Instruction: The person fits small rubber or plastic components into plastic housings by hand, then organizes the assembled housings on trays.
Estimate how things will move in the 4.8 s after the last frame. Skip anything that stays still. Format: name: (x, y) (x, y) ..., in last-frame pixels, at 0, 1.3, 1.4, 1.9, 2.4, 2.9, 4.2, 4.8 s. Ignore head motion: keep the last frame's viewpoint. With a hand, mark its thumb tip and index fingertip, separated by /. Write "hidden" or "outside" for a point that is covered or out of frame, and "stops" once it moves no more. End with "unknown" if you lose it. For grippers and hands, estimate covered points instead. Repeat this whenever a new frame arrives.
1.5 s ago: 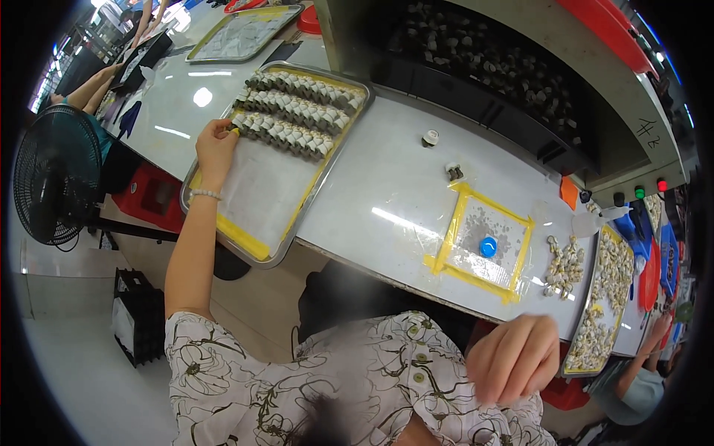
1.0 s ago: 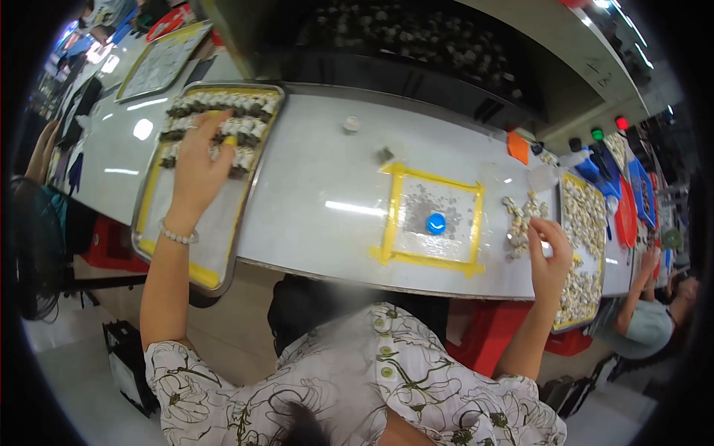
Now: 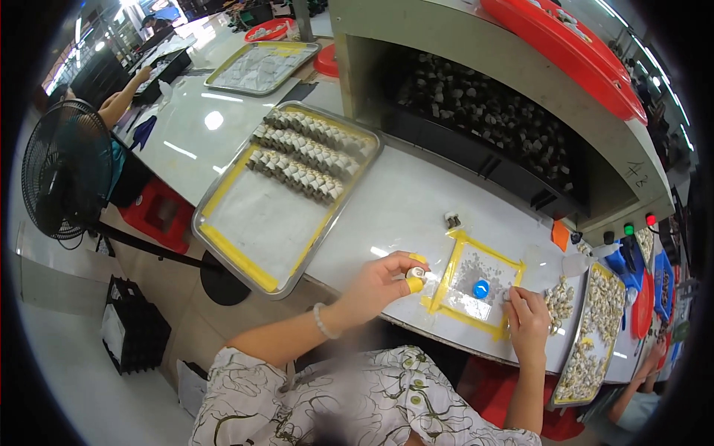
white housing with brown legs: (415, 274) (462, 288) (462, 289) (460, 293) (439, 291) (234, 159) hidden hidden
small white and gold component: (508, 295) (486, 288) (486, 291) (470, 295) (446, 293) (241, 152) hidden hidden
white housing with brown legs: (452, 221) (452, 221) (452, 221) (452, 221) (452, 221) (452, 221) (437, 225) (409, 277)
small white and gold component: hidden hidden hidden hidden hidden (543, 298) (499, 305) (487, 290)
left hand: (420, 282)/(430, 265) (448, 292)/(456, 278) (447, 294)/(456, 281) (446, 293)/(453, 283) (421, 294)/(427, 278) (228, 168)/(226, 156) (425, 231)/(432, 219) (398, 291)/(407, 270)
right hand: (511, 304)/(515, 293) (485, 297)/(490, 283) (484, 301)/(489, 284) (469, 305)/(472, 287) (511, 315)/(518, 302) (543, 300)/(547, 291) (502, 314)/(502, 301) (487, 296)/(489, 286)

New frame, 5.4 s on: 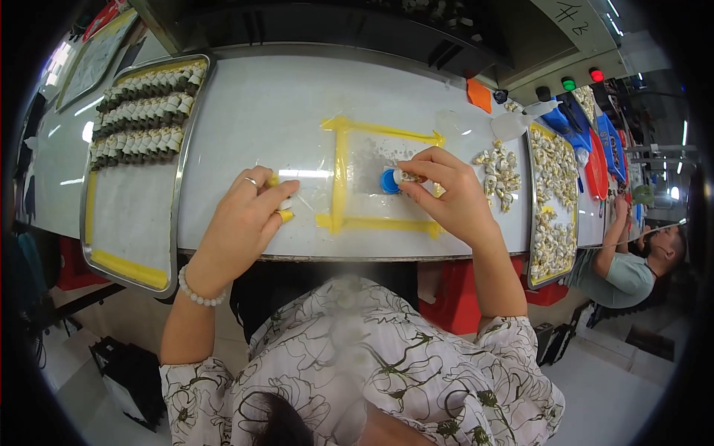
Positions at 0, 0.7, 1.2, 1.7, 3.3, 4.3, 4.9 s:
white housing with brown legs: (284, 204) (343, 209) (363, 212) (363, 209) hidden hidden hidden
small white and gold component: (404, 176) (401, 191) (384, 208) (376, 206) hidden hidden hidden
left hand: (276, 218)/(294, 187) (345, 226)/(345, 188) (353, 220)/(356, 197) (350, 216)/(354, 199) (301, 1)/outside (364, 28)/outside (379, 16)/(396, 3)
right hand: (409, 186)/(407, 170) (404, 203)/(401, 182) (391, 220)/(385, 194) (388, 225)/(383, 199) (398, 19)/outside (394, 23)/(399, 11) (390, 35)/(388, 8)

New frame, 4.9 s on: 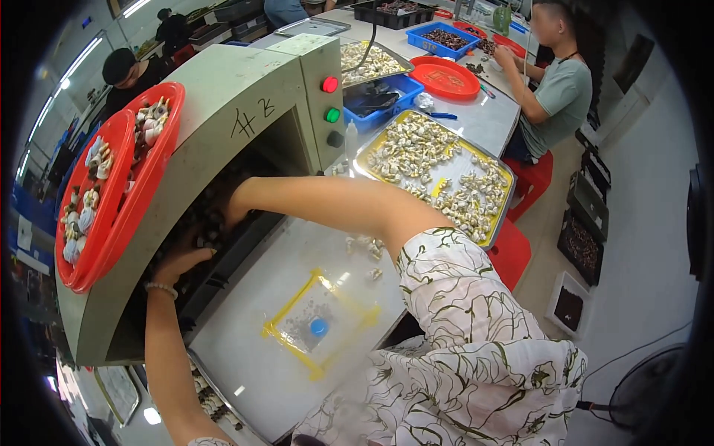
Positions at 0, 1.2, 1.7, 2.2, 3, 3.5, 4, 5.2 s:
bunch of white and brown housings: hidden hidden hidden hidden (206, 230) (193, 233) (197, 302) (235, 351)
left hand: (210, 250)/(208, 219) (230, 240)/(220, 209) (231, 236)/(221, 209) (230, 236)/(223, 210) (197, 227)/(193, 217) (181, 236)/(176, 222) (196, 318)/(184, 295) (246, 397)/(229, 384)
right hand: (229, 241)/(211, 217) (241, 236)/(220, 216) (243, 216)/(221, 210) (237, 222)/(214, 206) (212, 210)/(214, 206) (195, 223)/(190, 210) (211, 298)/(189, 270) (373, 266)/(360, 256)

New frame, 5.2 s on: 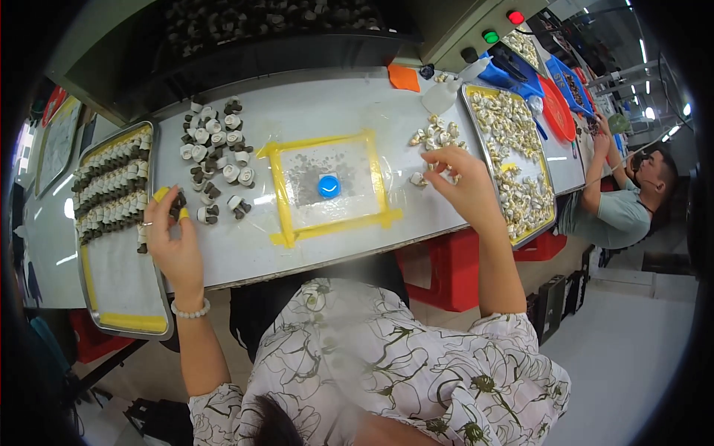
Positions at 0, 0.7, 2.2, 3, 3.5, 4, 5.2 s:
white housing with brown legs: (178, 205) (229, 241) (267, 234) (313, 221) (313, 228) (137, 271) (134, 246)
small white and gold component: hidden (380, 192) (338, 183) (325, 214) (328, 222) (136, 254) (134, 232)
small white and gold component: hidden hidden hidden hidden hidden (442, 154) (359, 188)
left hand: (181, 217)/(174, 188) (235, 262)/(237, 241) (267, 246)/(263, 224) (306, 231)/(307, 215) (303, 239)/(306, 222) (147, 285)/(130, 272) (222, 228)/(210, 208)
right hand: (430, 178)/(426, 158) (393, 199)/(384, 182) (348, 192)/(340, 177) (335, 223)/(327, 201) (344, 230)/(331, 210) (436, 159)/(442, 147) (369, 195)/(361, 179)

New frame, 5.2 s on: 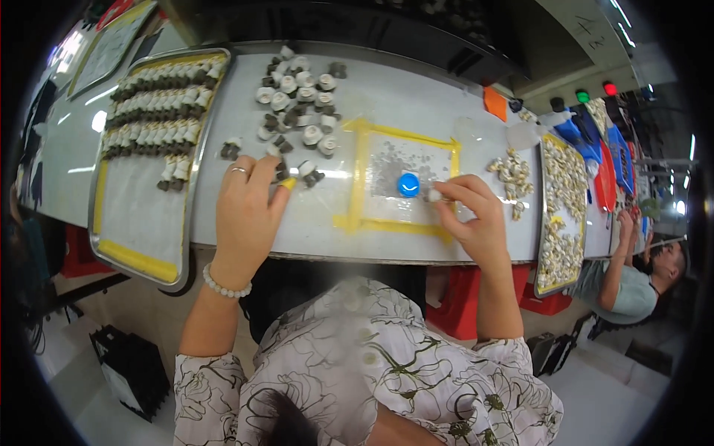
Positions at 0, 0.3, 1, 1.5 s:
white housing with brown legs: (279, 173) (276, 180) (325, 205) (378, 211)
small white and gold component: (435, 195) (418, 186) (418, 184) (416, 205)
left hand: (278, 188)/(273, 161) (269, 196)/(270, 172) (311, 200)/(328, 198) (370, 217)/(372, 198)
right hand: (441, 205)/(440, 187) (426, 192)/(420, 177) (426, 193)/(423, 175) (421, 217)/(416, 191)

